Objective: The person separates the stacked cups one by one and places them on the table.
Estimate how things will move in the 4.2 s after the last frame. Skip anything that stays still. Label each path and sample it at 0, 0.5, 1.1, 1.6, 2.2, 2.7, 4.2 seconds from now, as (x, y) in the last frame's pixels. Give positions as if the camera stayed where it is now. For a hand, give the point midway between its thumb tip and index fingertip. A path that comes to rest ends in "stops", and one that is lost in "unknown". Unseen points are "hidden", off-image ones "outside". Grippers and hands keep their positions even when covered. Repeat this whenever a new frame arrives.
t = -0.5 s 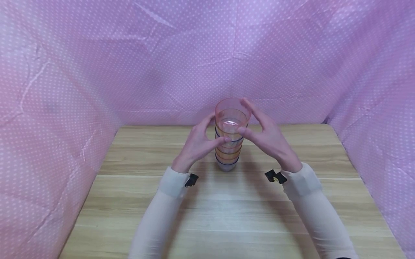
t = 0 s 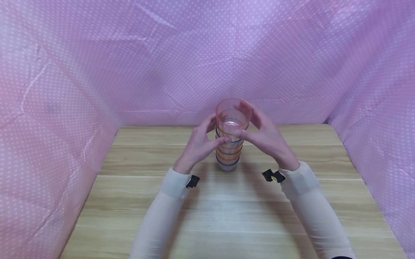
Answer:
translucent pink cup: (233, 119) (233, 119) (233, 119) (233, 119) (234, 118) (233, 116) (259, 108)
right hand: (235, 116) (234, 116) (234, 116) (233, 116) (233, 115) (233, 114) (263, 105)

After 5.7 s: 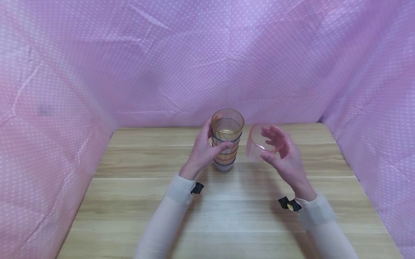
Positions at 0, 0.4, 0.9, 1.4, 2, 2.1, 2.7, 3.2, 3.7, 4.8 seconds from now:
translucent pink cup: (262, 142) (261, 149) (257, 153) (253, 153) (252, 153) stops
right hand: (265, 140) (261, 147) (257, 149) (253, 150) (253, 150) (255, 149) (259, 128) (237, 124) (229, 126) (226, 127)

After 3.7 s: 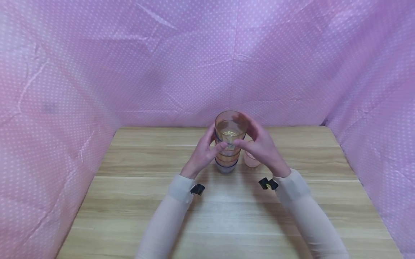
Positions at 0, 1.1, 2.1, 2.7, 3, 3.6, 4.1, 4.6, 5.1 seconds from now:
translucent yellow cup: (231, 128) (231, 128) (231, 128) (231, 129) (231, 128) (232, 124) (238, 120) (251, 118) (267, 120)
right hand: (233, 127) (230, 127) (230, 127) (230, 128) (231, 129) (233, 124) (239, 118) (256, 117) (273, 120)

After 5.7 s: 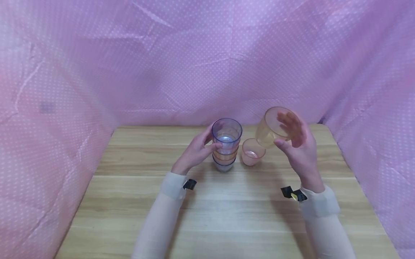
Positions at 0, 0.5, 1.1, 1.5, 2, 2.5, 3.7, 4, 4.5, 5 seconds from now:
translucent yellow cup: (275, 127) (282, 134) (286, 144) (284, 151) (277, 152) stops
right hand: (280, 126) (288, 133) (289, 143) (285, 148) (280, 151) (286, 146) (240, 134) (235, 132) (233, 134) (231, 133)

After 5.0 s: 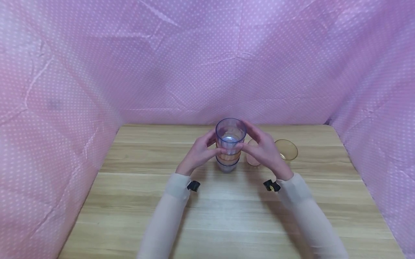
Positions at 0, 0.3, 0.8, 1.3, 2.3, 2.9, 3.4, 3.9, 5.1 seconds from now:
translucent blue cup: (230, 135) (231, 134) (230, 135) (230, 134) (230, 134) (232, 132) (235, 130) (242, 126) (283, 130)
right hand: (237, 133) (234, 133) (230, 134) (230, 134) (229, 133) (232, 131) (235, 127) (241, 124) (285, 130)

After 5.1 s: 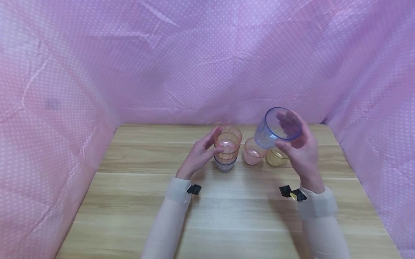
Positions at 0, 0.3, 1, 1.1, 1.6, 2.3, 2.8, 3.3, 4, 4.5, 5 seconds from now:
translucent blue cup: (278, 128) (288, 129) (308, 133) (312, 133) (321, 136) (324, 141) (319, 146) (315, 150) (309, 153) stops
right hand: (280, 127) (290, 128) (312, 132) (316, 133) (324, 135) (327, 141) (323, 146) (321, 146) (314, 151) stops

